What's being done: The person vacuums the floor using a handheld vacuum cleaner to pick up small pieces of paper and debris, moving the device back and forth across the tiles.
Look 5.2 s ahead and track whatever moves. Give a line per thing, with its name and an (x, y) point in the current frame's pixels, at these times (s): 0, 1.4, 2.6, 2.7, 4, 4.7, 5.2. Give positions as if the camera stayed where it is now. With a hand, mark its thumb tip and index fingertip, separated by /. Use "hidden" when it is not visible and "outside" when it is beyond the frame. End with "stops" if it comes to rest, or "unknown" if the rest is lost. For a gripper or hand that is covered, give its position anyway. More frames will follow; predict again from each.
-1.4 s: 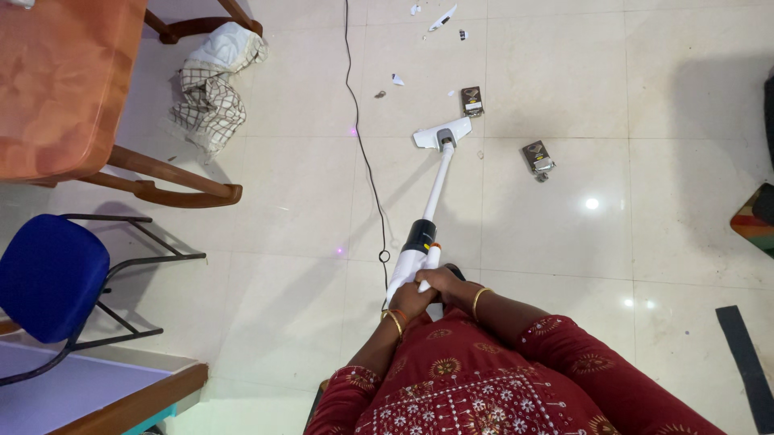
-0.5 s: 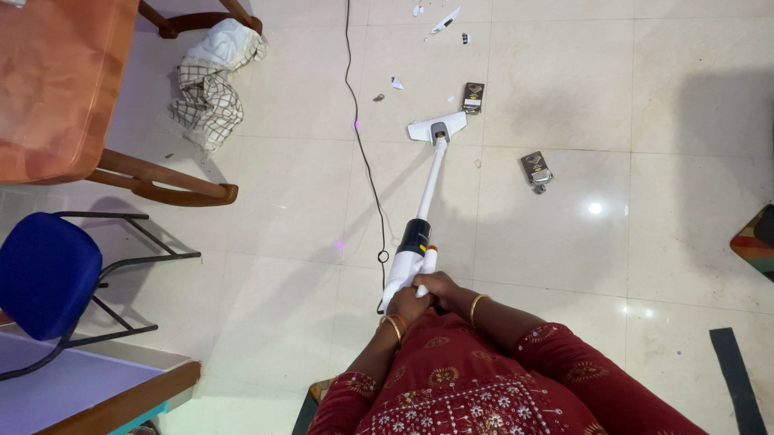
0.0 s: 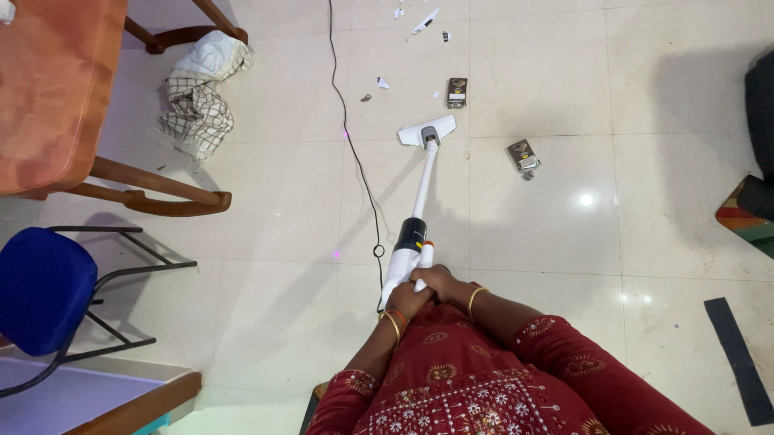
white stick vacuum cleaner: (412, 233) (443, 301) (478, 245) (479, 241) (486, 215) (473, 262) (463, 287)
left hand: (431, 288)/(422, 293) (461, 366)/(449, 355) (498, 302)/(484, 301) (499, 297)/(485, 297) (517, 268)/(497, 267) (494, 324)/(480, 322) (476, 353)/(463, 346)
right hand: (414, 277)/(415, 280) (445, 339)/(442, 339) (474, 284)/(473, 290) (475, 280)/(473, 285) (489, 256)/(487, 264) (473, 303)/(472, 307) (459, 326)/(457, 329)

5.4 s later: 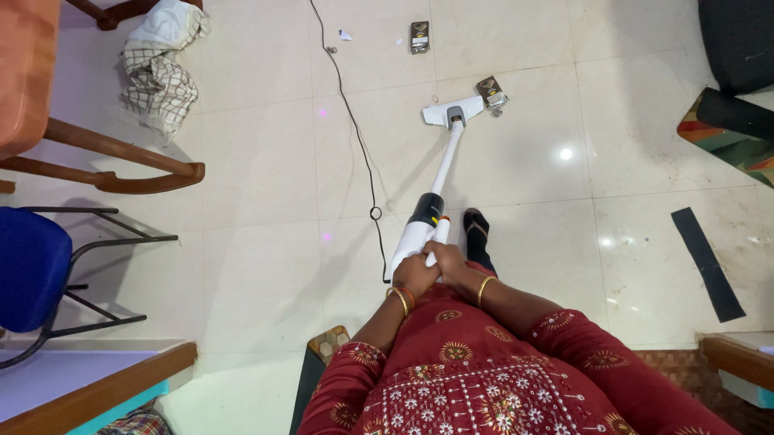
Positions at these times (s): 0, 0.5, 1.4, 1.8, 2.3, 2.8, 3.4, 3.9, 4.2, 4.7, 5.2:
white stick vacuum cleaner: (428, 209) (440, 214) (473, 176) (481, 156) (489, 140) (496, 129) (504, 127) (498, 148) (491, 167) (479, 194) (463, 205)
dark packet with open flap: (491, 92) (498, 94) (518, 57) (522, 35) (522, 17) (524, 3) outside (494, 41) stops
small crumpled grey scrap: (496, 112) (514, 115) (544, 98) stops
left hand: (439, 265)/(428, 264) (441, 271)/(434, 266) (477, 229)/(464, 232) (487, 209)/(473, 211) (499, 192)/(483, 195) (507, 182)/(491, 185) (519, 179)/(503, 185) (509, 209)/(498, 206) (499, 231)/(489, 225) (479, 264)/(474, 255) (450, 268)/(445, 263)
right hand: (426, 247)/(424, 251) (434, 251)/(433, 256) (463, 215)/(463, 225) (472, 194)/(470, 205) (482, 179)/(481, 191) (491, 169)/(490, 183) (501, 165)/(497, 176) (495, 185)/(491, 194) (486, 206)/(484, 214) (473, 237)/(471, 242) (447, 244)/(442, 253)

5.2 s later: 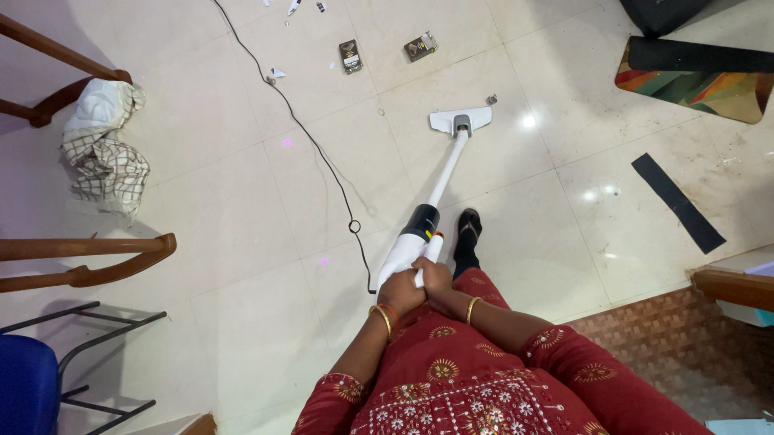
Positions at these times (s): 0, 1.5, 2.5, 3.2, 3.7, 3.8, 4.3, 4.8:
white stick vacuum cleaner: (422, 220) (475, 146) (485, 108) (463, 130) (436, 146) (436, 150) (435, 153) (446, 137)
small crumpled grey scrap: (491, 99) (489, 52) (476, 3) (468, 21) stops
left hand: (424, 286)/(420, 281) (499, 221)/(475, 199) (657, 84)/outside (564, 131)/outside (494, 184)/(484, 131) (474, 206)/(455, 158) (462, 217)/(450, 201) (484, 200)/(474, 202)
right hand: (417, 262)/(416, 270) (478, 180)/(480, 183) (500, 139)/(500, 140) (479, 153)/(479, 155) (457, 168)/(456, 174) (454, 174)/(455, 177) (448, 179)/(450, 179) (463, 160)/(466, 169)

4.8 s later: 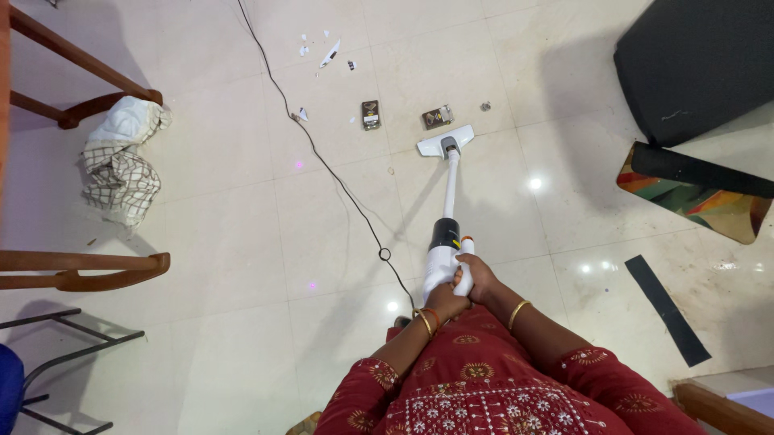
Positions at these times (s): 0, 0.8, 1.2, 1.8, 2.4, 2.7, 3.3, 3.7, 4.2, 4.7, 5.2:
white stick vacuum cleaner: (445, 233) (457, 193) (457, 185) (450, 201) (446, 236) (445, 245) (465, 251) (483, 216) (495, 183) (498, 169) (499, 155)
dark packet with open flap: (437, 117) (434, 94) (432, 90) (429, 96) (429, 96) (429, 96) (429, 96) (429, 96) (429, 96) (429, 96) (431, 85)
small crumpled grey scrap: (485, 106) (485, 106) (485, 106) (485, 106) (485, 106) (485, 106) (485, 106) (485, 106) (523, 80) (520, 59) (517, 39)
left hand: (471, 304)/(463, 302) (488, 258)/(476, 256) (488, 249)/(477, 246) (477, 265)/(468, 259) (467, 303)/(457, 290) (465, 308)/(456, 297) (478, 312)/(470, 299) (503, 273)/(491, 266) (520, 243)/(505, 236) (523, 228)/(510, 222) (529, 215)/(514, 213)
right hand: (457, 257)/(459, 265) (470, 220)/(470, 226) (469, 211)/(468, 217) (456, 230)/(458, 234) (453, 264)/(455, 265) (452, 272)/(455, 272) (468, 275)/(468, 274) (487, 238)/(487, 240) (498, 212)/(499, 215) (501, 200)/(501, 203) (505, 189)/(506, 192)

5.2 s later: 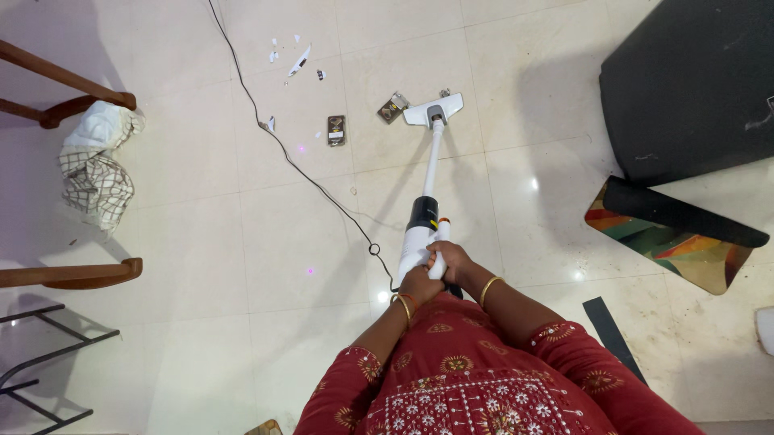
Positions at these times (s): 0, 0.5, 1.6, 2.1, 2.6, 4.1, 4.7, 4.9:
white stick vacuum cleaner: (423, 213) (426, 195) (423, 192) (410, 229) (396, 257) (355, 271) (363, 236) (366, 225)
small crumpled grey scrap: (445, 93) (442, 80) (435, 70) stops
left hand: (441, 285)/(432, 276) (449, 266)/(440, 263) (446, 261)/(439, 259) (425, 301)/(421, 294) (409, 327)/(404, 319) (363, 338)/(360, 327) (379, 298)/(375, 294) (385, 285)/(381, 282)
right hand: (430, 247)/(431, 249) (435, 229)/(435, 233) (432, 221)/(435, 224) (416, 258)/(420, 260) (404, 282)/(411, 285) (362, 289)/(367, 290) (366, 254)/(373, 256) (371, 243)/(377, 247)

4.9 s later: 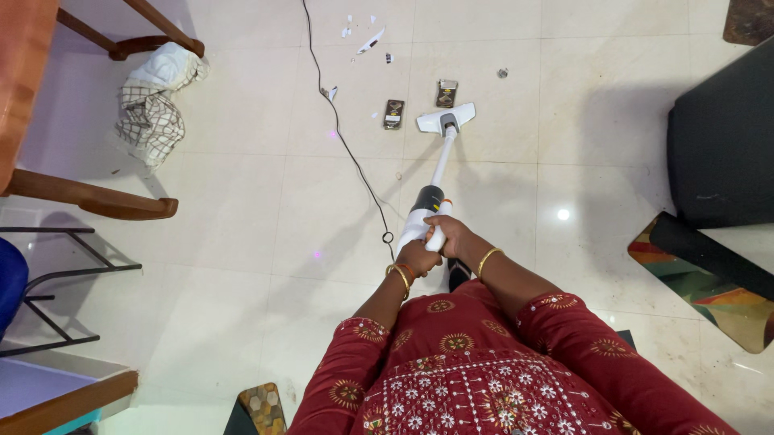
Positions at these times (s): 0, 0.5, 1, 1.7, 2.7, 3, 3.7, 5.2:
white stick vacuum cleaner: (428, 201) (434, 188) (434, 174) (435, 184) (428, 246) (422, 260) (408, 276) (395, 224)
dark packet with open flap: (446, 94) (448, 76) (447, 57) (441, 74) stops
left hand: (440, 261)/(434, 258) (448, 248)/(441, 246) (452, 234)/(443, 229) (455, 249)/(445, 240) (449, 317)/(438, 307) (440, 331)/(433, 322) (432, 351)/(422, 339) (413, 283)/(407, 281)
right hand: (426, 220)/(431, 226) (432, 211)/(438, 215) (434, 199)/(439, 202) (440, 211)/(447, 215) (435, 275)/(441, 279) (429, 291)/(435, 293) (417, 305)/(422, 307) (396, 251)/(401, 251)

